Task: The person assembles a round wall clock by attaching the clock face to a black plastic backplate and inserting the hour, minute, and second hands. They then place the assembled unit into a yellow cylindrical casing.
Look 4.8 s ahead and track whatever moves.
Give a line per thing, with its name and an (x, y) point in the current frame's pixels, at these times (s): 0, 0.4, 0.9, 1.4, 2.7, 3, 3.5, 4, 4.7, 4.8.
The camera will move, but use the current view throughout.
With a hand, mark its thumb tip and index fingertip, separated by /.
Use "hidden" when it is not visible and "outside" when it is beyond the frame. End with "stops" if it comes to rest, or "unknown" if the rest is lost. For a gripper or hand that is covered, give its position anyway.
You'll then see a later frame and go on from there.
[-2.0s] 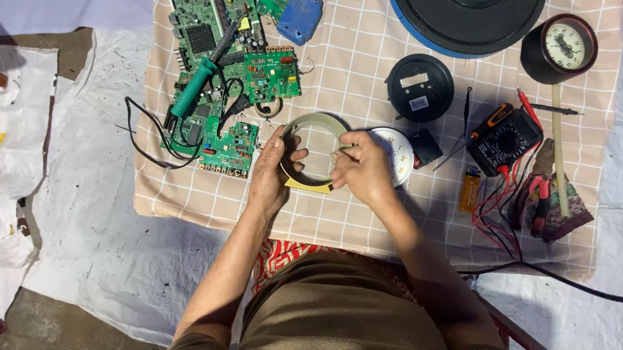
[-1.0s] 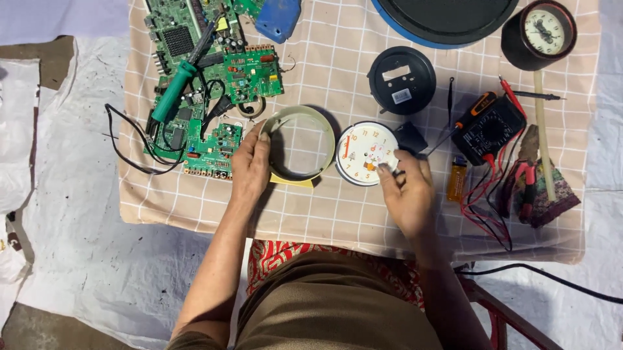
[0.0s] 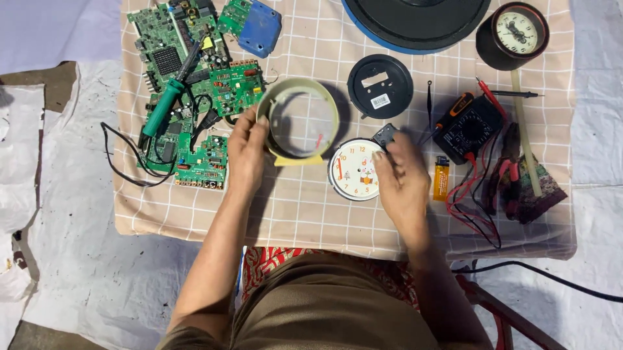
yellow-green cylindrical clock casing: (298, 121) (313, 161) (314, 169) (310, 155) (319, 83) (316, 90) (328, 80) (336, 68) (333, 74) (332, 72)
left hand: (259, 121)/(261, 110) (294, 169)/(275, 135) (290, 179)/(282, 131) (274, 152)/(282, 125) (319, 90)/(301, 43) (287, 75)/(289, 67) (290, 72)/(293, 66) (306, 75)/(298, 62) (299, 64)/(299, 54) (296, 58)/(299, 50)
right hand: (373, 154)/(390, 139) (332, 170)/(347, 135) (332, 183)/(348, 146) (329, 171)/(343, 145) (356, 184)/(353, 170) (372, 145)/(373, 131) (356, 69)/(369, 52) (372, 59)/(372, 43) (352, 81)/(367, 49) (351, 76)/(364, 50)

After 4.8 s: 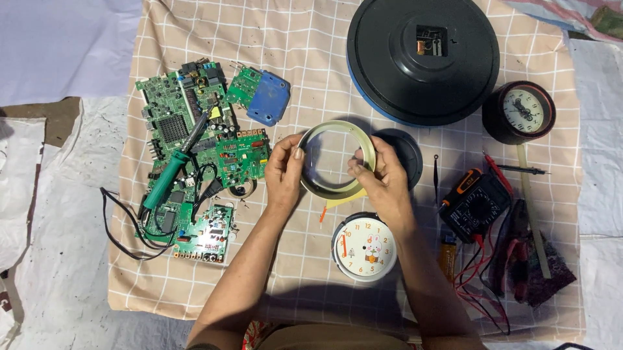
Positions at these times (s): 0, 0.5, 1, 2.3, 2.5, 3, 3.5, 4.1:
yellow-green cylindrical clock casing: (336, 160) (320, 156) (321, 156) (337, 162) stops
white clock face with black backing: (365, 247) (365, 247) (365, 247) (365, 247) (361, 249) (360, 246) (352, 243) (338, 246)
long orange clock hand: (345, 244) (345, 244) (345, 244) (345, 244) (338, 239) (338, 233) (329, 231) (321, 235)
left hand: (298, 148)/(301, 137) (283, 144)/(290, 131) (288, 143)/(293, 133) (338, 250)/(333, 240) (343, 261)/(334, 245) (340, 265)/(334, 239) (326, 259)/(316, 231) (328, 265)/(323, 246)
right hand: (356, 167)/(370, 137) (360, 161)/(361, 148) (345, 187)/(349, 160) (394, 262)/(403, 255) (388, 261)/(396, 252) (386, 262)/(389, 251) (376, 264)/(378, 253) (369, 260)/(378, 246)

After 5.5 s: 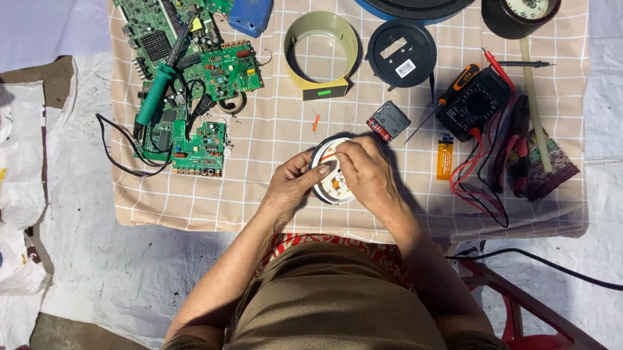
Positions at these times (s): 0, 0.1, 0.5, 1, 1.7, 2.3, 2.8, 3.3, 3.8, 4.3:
white clock face with black backing: (336, 171) (336, 171) (331, 170) (277, 186) (307, 209) (312, 203) (329, 194) (335, 189) (350, 166) (345, 159)
black square clock movement: (388, 122) (388, 122) (388, 122) (388, 122) (388, 122) (395, 130) (420, 133) (385, 119) (394, 109) (389, 113)
long orange clock hand: (330, 156) (330, 156) (332, 155) (325, 137) (312, 141) stops
left hand: (329, 167)/(328, 156) (328, 165)/(326, 155) (318, 158)/(316, 149) (254, 176)/(256, 167) (285, 200)/(289, 190) (289, 196)/(291, 186) (309, 185)/(311, 179) (317, 181)/(317, 175) (334, 158)/(333, 152) (335, 161)/(317, 138)
right hand: (342, 154)/(337, 150) (341, 154)/(338, 150) (345, 154)/(344, 150) (336, 135)/(335, 131) (398, 141)/(407, 132) (373, 140)/(402, 112) (399, 143)/(432, 120) (373, 130)/(396, 104) (383, 121)/(412, 99) (394, 123)/(410, 109)

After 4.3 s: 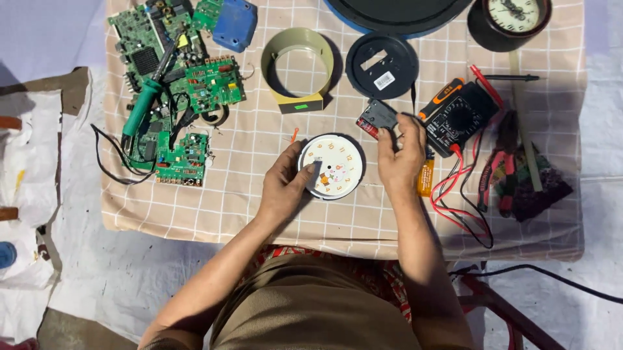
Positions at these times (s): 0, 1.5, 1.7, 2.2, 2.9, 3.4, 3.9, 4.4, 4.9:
yellow-green cylindrical clock casing: (297, 67) (297, 67) (297, 67) (297, 67) (297, 67) (299, 65) (267, 44) (264, 51) (282, 62)
white clock face with black backing: (330, 166) (306, 171) (306, 171) (331, 176) (335, 162) stops
left hand: (315, 170)/(299, 146) (308, 173)/(323, 173) (309, 172)/(323, 172) (305, 169)/(313, 153) (309, 154)/(303, 128) (306, 108)/(304, 85) (272, 92)/(275, 80) (266, 96)/(266, 87) (325, 84)/(334, 70)

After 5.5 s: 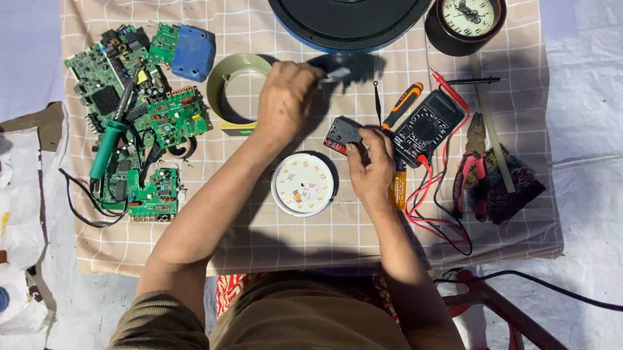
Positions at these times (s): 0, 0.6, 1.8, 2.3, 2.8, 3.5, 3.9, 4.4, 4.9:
black square clock movement: (346, 137) (342, 137) (339, 135) (342, 146) (302, 186) (276, 211) (284, 228) (297, 225) (331, 188)
black round back cover with barcode sticker: (343, 70) (296, 47) (340, 83) stops
left hand: (317, 82)/(318, 74) (271, 76)/(272, 76) (286, 154)/(287, 144) (250, 218)/(251, 211) (271, 217)/(262, 202) (254, 204)/(264, 204) (259, 231)/(273, 232) (263, 225)/(271, 211) (263, 206)/(262, 192)
right hand: (352, 148)/(361, 132) (348, 148)/(358, 132) (341, 146)/(355, 126) (357, 145)/(354, 143) (321, 193)/(309, 189) (306, 210)/(286, 205) (294, 237)/(292, 230) (304, 233)/(301, 225) (337, 193)/(337, 191)

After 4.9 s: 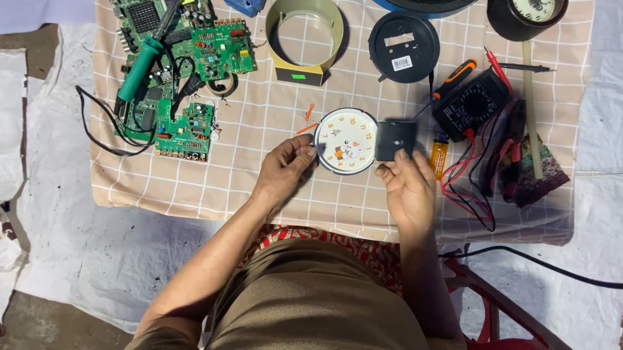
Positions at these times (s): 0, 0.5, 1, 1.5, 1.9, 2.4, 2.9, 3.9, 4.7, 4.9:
white clock face with black backing: (348, 141) (353, 141) (355, 141) (349, 142) (337, 140) (337, 159) (338, 162) (354, 167) stops
black square clock movement: (396, 141) (394, 140) (394, 141) (400, 148) (408, 158) (372, 171) (359, 176) (372, 174) stops
left hand: (314, 152)/(309, 142) (321, 144)/(319, 143) (342, 148)/(321, 135) (337, 148)/(327, 130) (325, 148)/(332, 147) (335, 175)/(336, 175) (337, 184)/(340, 177) (343, 176)/(356, 167) stops
right hand: (401, 147)/(402, 144) (401, 146)/(399, 147) (401, 149)/(400, 150) (405, 155)/(404, 153) (407, 171)/(407, 162) (367, 188)/(382, 164) (366, 200)/(375, 177) (380, 182)/(385, 164) (385, 183)/(386, 168) (383, 183)/(384, 170)

